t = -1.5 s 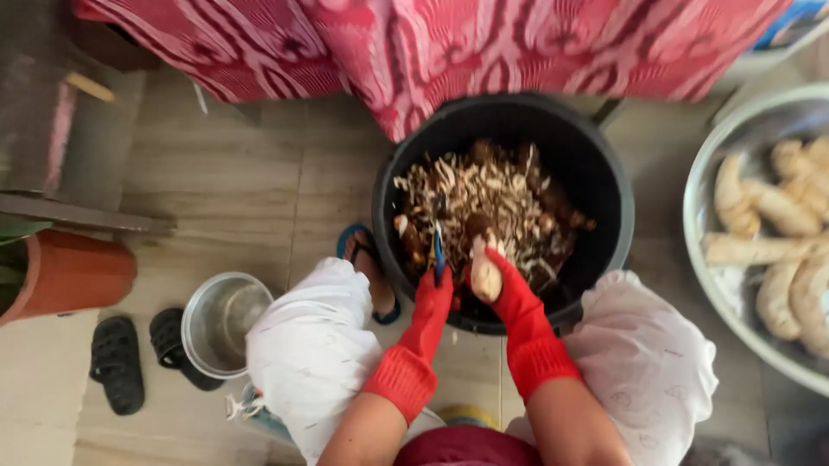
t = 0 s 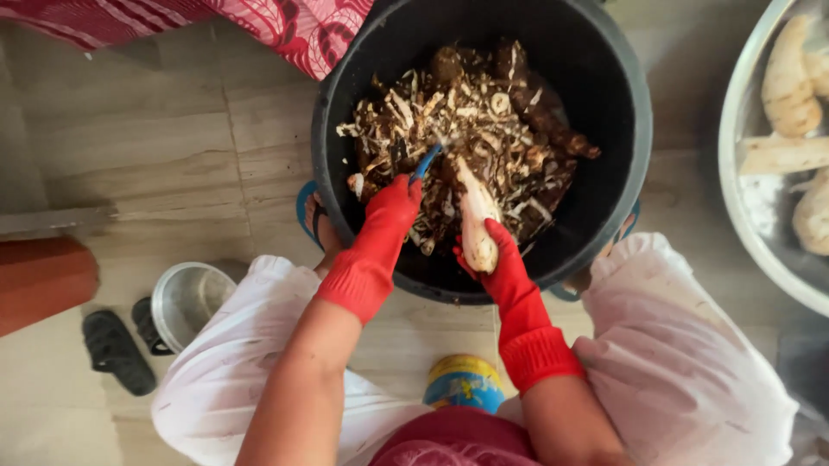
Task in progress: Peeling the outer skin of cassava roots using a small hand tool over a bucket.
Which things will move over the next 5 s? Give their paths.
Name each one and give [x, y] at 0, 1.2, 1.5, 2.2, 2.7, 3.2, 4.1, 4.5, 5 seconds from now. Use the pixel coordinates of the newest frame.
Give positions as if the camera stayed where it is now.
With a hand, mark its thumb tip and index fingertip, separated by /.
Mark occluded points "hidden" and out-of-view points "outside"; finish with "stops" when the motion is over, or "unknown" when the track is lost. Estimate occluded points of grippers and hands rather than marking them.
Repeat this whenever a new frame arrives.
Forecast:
blue hand peeler: [425, 163] [433, 148] [434, 163] [437, 172] [460, 168] [432, 142] [424, 145] [426, 163] [455, 168]
mostly peeled white cassava root: [474, 216] [476, 210] [477, 209] [482, 206] [491, 203] [480, 205] stops
left hand: [418, 180]/[409, 180] [423, 166]/[418, 174] [428, 183]/[416, 184] [435, 194]/[427, 195] [453, 193]/[441, 192] [426, 157]/[415, 165] [421, 164]/[409, 171] [426, 174]/[414, 175] [450, 188]/[438, 189]
right hand: [488, 221]/[474, 230] [495, 212]/[474, 227] [496, 215]/[480, 227] [498, 208]/[475, 220] [505, 203]/[521, 194] [482, 215]/[499, 196] [494, 210]/[487, 218] [501, 208]/[487, 219] [507, 204]/[486, 216]

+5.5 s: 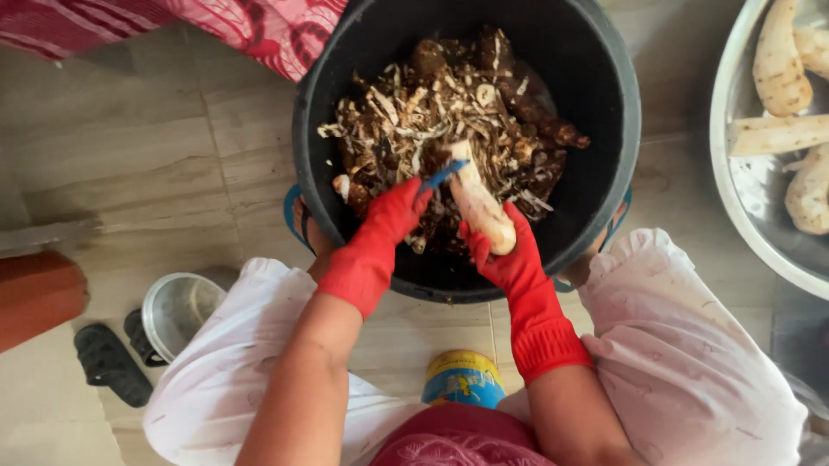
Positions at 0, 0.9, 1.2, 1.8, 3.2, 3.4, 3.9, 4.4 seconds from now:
blue hand peeler: [442, 175] [446, 180] [458, 176] [431, 141] [428, 136] [457, 196] [424, 150] [440, 178]
mostly peeled white cassava root: [478, 199] [475, 205] [476, 203] [469, 199] [467, 205] [467, 209] [456, 200] [465, 215]
left hand: [430, 193]/[420, 188] [423, 173]/[424, 210] [445, 187]/[430, 194] [430, 170]/[411, 170] [418, 154]/[405, 148] [439, 210]/[430, 207] [422, 166]/[409, 166] [430, 178]/[422, 168]
right hand: [508, 204]/[476, 217] [455, 236]/[478, 197] [458, 231]/[479, 193] [456, 232]/[476, 192] [471, 225]/[479, 204] [472, 226]/[476, 208] [445, 243]/[482, 196] [450, 236]/[463, 204]

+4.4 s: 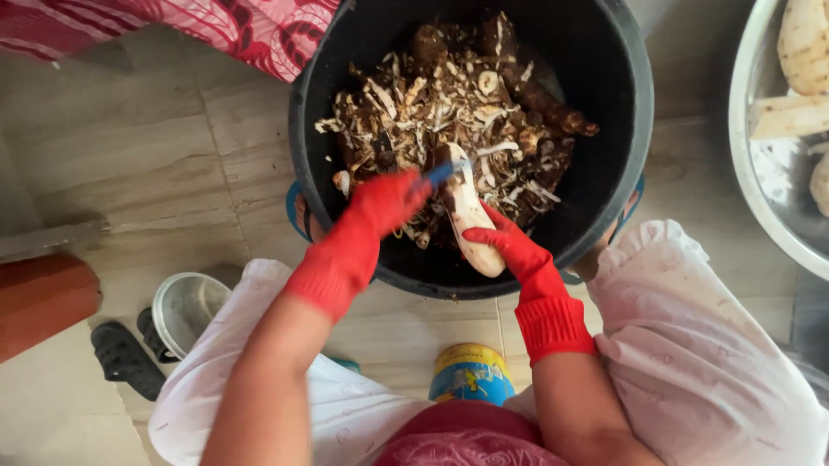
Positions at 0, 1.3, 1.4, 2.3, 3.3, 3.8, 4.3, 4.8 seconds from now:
blue hand peeler: [442, 172] [439, 153] [424, 137] [448, 155] [428, 138] [433, 143] [455, 152] [451, 143]
mostly peeled white cassava root: [468, 211] [470, 209] [468, 211] [472, 203] [473, 203] [477, 207] [481, 205] [484, 206]
left hand: [431, 173]/[424, 162] [436, 162]/[421, 168] [414, 152]/[401, 150] [435, 168]/[426, 159] [424, 152]/[409, 157] [430, 155]/[415, 156] [444, 170]/[433, 168] [442, 158]/[432, 162]
right hand: [452, 234]/[465, 200] [455, 227]/[467, 197] [466, 227]/[466, 211] [450, 222]/[474, 192] [455, 227]/[475, 203] [460, 223]/[472, 209] [462, 224]/[471, 209] [475, 227]/[477, 211]

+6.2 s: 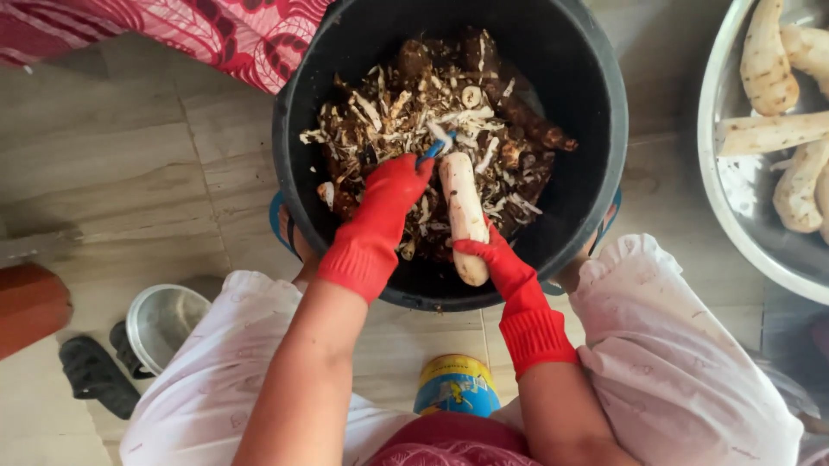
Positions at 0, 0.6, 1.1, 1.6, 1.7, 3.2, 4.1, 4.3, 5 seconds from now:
blue hand peeler: [434, 149] [434, 153] [432, 177] [400, 188] [433, 219] [388, 211] [364, 242] [366, 235] [390, 223]
mostly peeled white cassava root: [465, 216] [468, 218] [469, 218] [496, 210] [509, 207] [689, 166] [730, 154] stops
left hand: [433, 160]/[417, 159] [426, 170]/[412, 175] [435, 188]/[425, 196] [411, 220]/[404, 214] [437, 252]/[430, 234] [398, 248]/[387, 231] [376, 245]/[373, 239] [378, 239]/[374, 234] [405, 231]/[396, 226]
right hand: [446, 242]/[463, 209] [472, 235]/[462, 233] [486, 228]/[457, 240] [529, 217]/[492, 221] [542, 209]/[506, 214] [694, 169]/[653, 174] [460, 192]/[478, 152] [493, 149]/[529, 122] [525, 151]/[540, 129]

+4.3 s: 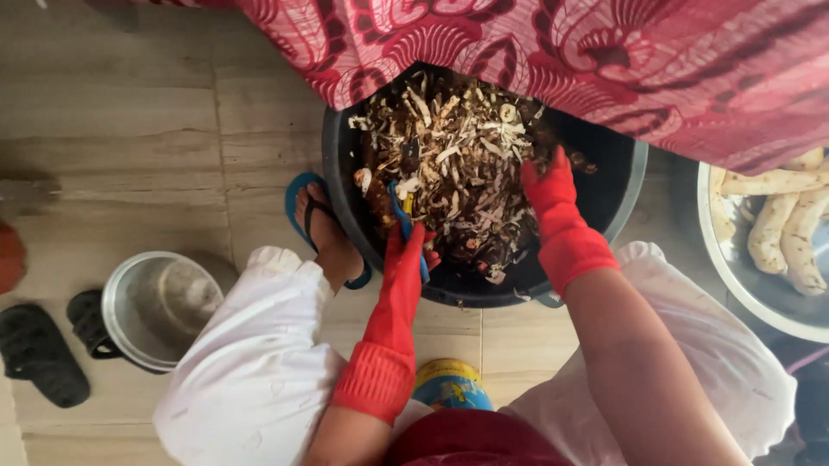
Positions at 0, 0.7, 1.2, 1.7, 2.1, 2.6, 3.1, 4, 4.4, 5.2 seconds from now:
blue hand peeler: [405, 223] [432, 213] [445, 212] [450, 221] [457, 235] [485, 217] [461, 140] [449, 157] [493, 208] [472, 161]
brown tapered cassava root: [553, 145] [558, 145] [570, 150] [485, 230] [487, 200] [489, 182] [505, 190] [501, 195] [495, 190] [487, 203]
left hand: [422, 226]/[409, 224] [451, 222]/[434, 218] [465, 225]/[450, 217] [460, 240]/[447, 228] [465, 257]/[450, 240] [480, 242]/[468, 227] [455, 157]/[438, 155] [450, 164]/[432, 162] [472, 233]/[461, 228] [465, 185]/[445, 187]
right hand: [525, 163]/[559, 144] [553, 169]/[566, 152] [588, 176]/[594, 175] [518, 269]/[521, 249] [513, 236]/[530, 223] [507, 222]/[525, 216] [518, 230]/[532, 222] [496, 239]/[509, 227] [497, 241]/[508, 229] [485, 262]/[484, 256]

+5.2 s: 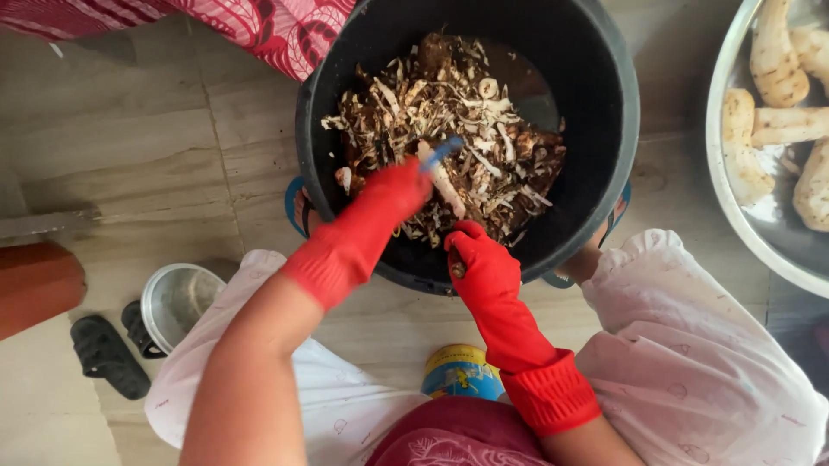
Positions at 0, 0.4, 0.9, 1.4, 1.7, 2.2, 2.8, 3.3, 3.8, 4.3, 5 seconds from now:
blue hand peeler: [439, 154] [407, 139] [409, 139] [410, 135] [442, 184] [427, 173] [444, 178] [433, 177] [412, 156] [425, 168] [444, 191]
brown tapered cassava root: [446, 198] [445, 195] [444, 199] [445, 197] [436, 206] [444, 215] [465, 229] [465, 226] stops
left hand: [432, 179]/[418, 182] [398, 137]/[388, 150] [400, 151]/[389, 143] [403, 150]/[391, 147] [467, 209]/[421, 181] [454, 201]/[438, 195] [429, 203]/[420, 202] [428, 197]/[419, 202] [405, 169]/[397, 170] [424, 192]/[412, 199] [430, 207]/[418, 206]
right hand: [455, 256]/[451, 251] [450, 269]/[444, 260] [460, 284]/[438, 267] [454, 282]/[435, 265] [433, 288]/[417, 264] [459, 234]/[498, 209] [457, 250]/[480, 221] [455, 241]/[479, 213] [456, 242]/[485, 211] [452, 241]/[479, 208] [449, 242]/[475, 209]

